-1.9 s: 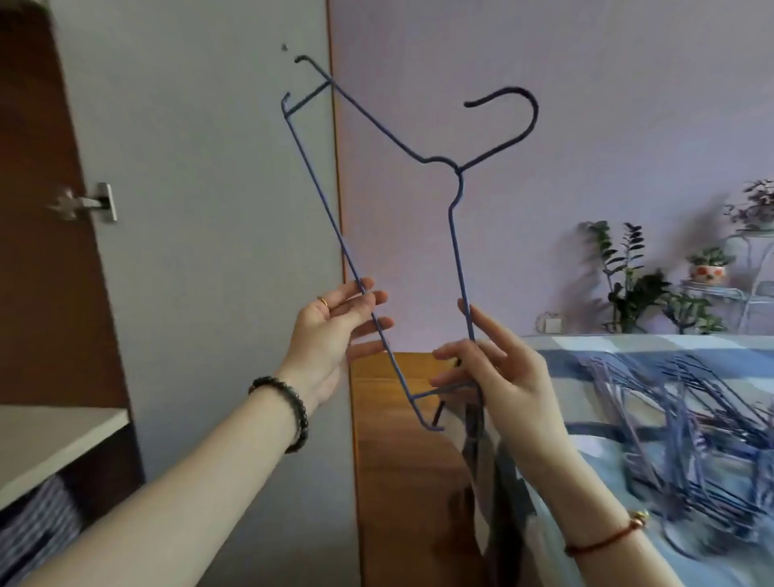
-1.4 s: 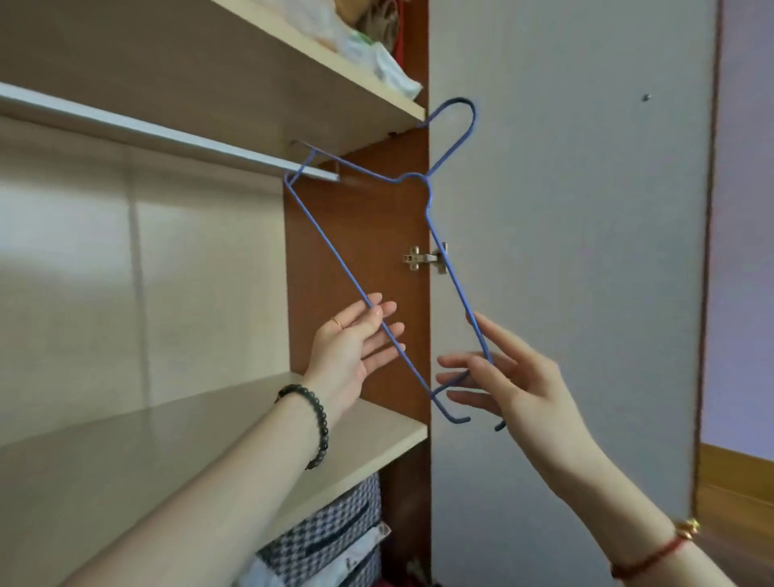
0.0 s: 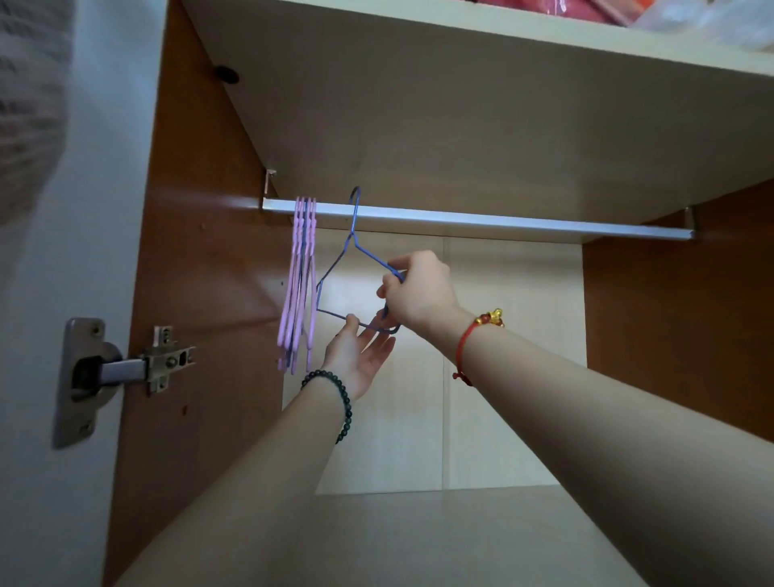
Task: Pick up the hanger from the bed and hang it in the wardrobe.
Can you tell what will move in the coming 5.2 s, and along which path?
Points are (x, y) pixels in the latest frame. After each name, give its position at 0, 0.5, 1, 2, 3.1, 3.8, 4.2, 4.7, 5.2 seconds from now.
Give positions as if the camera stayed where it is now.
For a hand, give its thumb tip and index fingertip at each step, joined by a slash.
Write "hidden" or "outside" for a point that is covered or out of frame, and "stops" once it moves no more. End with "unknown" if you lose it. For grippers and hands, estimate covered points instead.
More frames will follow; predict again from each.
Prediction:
blue wire hanger: (357, 284) (343, 303) stops
pink wire hanger: hidden hidden hidden hidden hidden hidden hidden (685, 374) (429, 288)
left hand: (356, 313)/(367, 317) (384, 352)/(399, 345) (723, 432)/(747, 424) unknown
right hand: (390, 277)/(383, 269) (421, 292)/(404, 302) outside unknown

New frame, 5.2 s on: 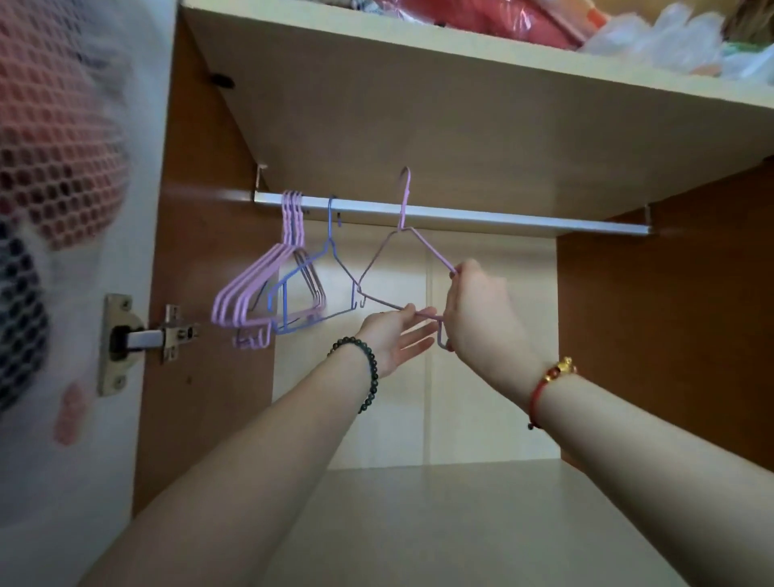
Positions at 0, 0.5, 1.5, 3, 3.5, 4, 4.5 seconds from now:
pink wire hanger: (405, 276) (369, 285) hidden hidden hidden hidden hidden
left hand: (413, 308)/(427, 313) (383, 328)/(392, 321) outside unknown
right hand: (456, 296)/(450, 286) (394, 294)/(393, 290) outside unknown

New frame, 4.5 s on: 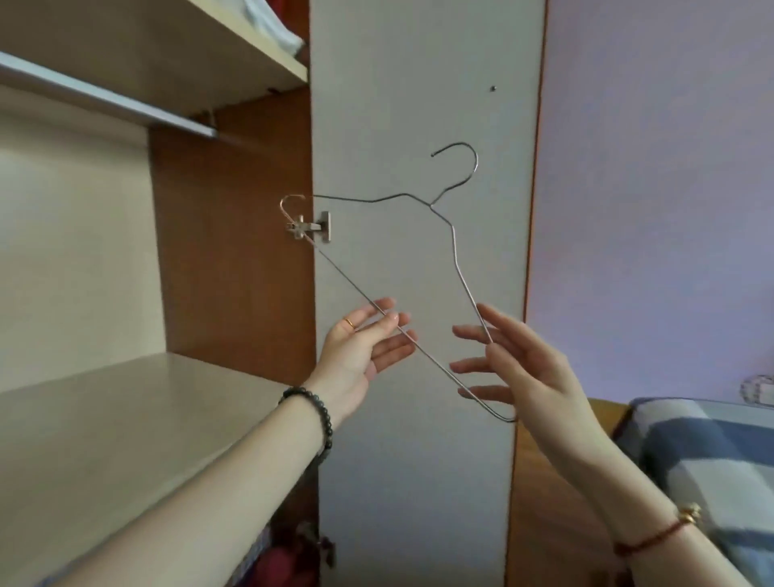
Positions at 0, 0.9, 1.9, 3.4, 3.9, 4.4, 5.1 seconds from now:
silver metal hanger: (405, 269) outside outside stops
left hand: (398, 315)/(398, 303) outside outside outside outside outside outside
right hand: (489, 345)/(475, 302) outside outside outside outside outside outside

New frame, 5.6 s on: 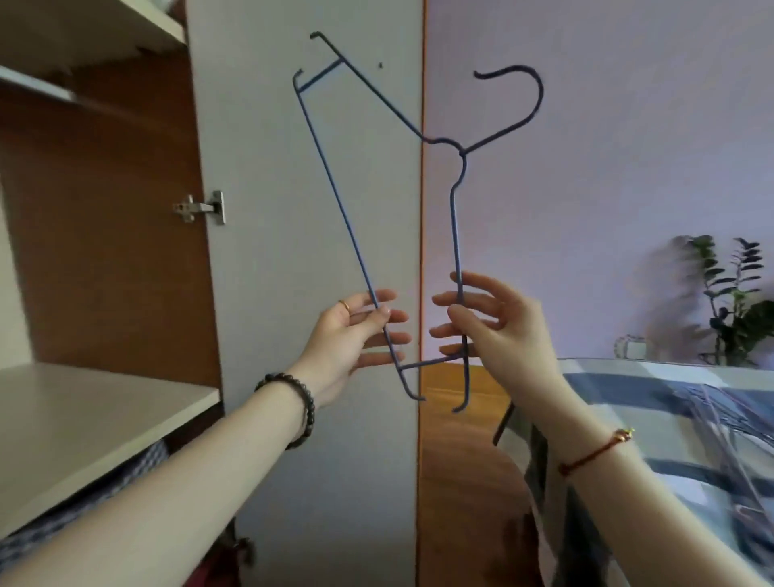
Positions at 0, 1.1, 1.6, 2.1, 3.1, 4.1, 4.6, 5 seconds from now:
blue wire hanger: (399, 224) outside outside hidden hidden hidden hidden hidden
left hand: (389, 308)/(399, 298) outside outside outside (435, 405)/(449, 400) outside outside outside
right hand: (450, 304)/(448, 274) outside outside outside (513, 385)/(502, 369) outside outside outside

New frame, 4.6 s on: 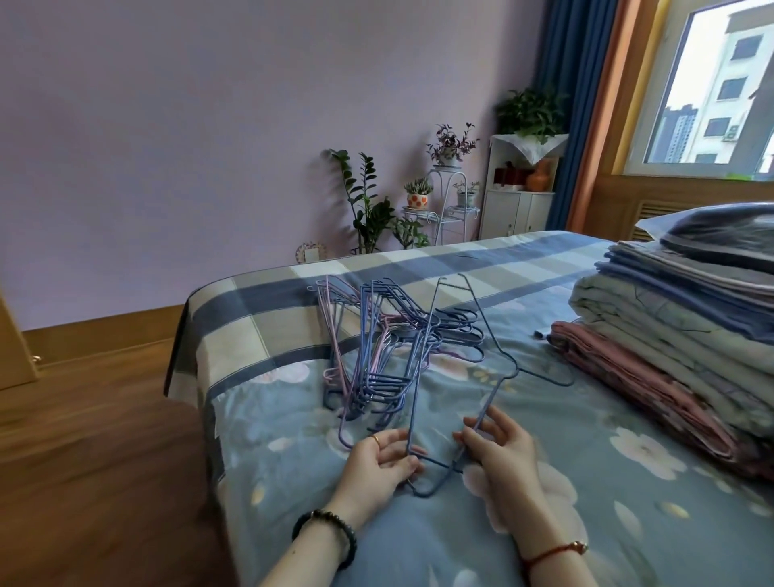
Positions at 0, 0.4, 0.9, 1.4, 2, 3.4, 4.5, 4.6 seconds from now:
blue wire hanger: (457, 375) (410, 299) outside hidden hidden hidden hidden hidden
left hand: (413, 466)/(415, 440) (359, 441)/(359, 424) outside unknown
right hand: (460, 436)/(467, 412) (418, 408)/(424, 382) (62, 378)/(59, 322) unknown

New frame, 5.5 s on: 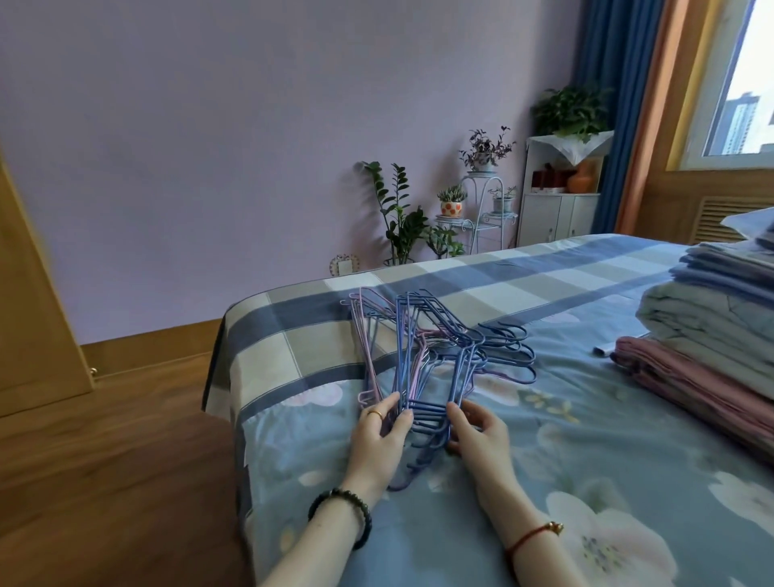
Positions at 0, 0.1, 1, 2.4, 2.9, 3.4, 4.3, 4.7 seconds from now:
blue wire hanger: (435, 363) (436, 360) (403, 255) hidden hidden hidden hidden hidden
left hand: (408, 411)/(400, 390) (410, 409)/(403, 388) (380, 379)/(388, 373) unknown
right hand: (447, 405)/(443, 401) (448, 410)/(442, 409) (426, 397)/(426, 384) unknown

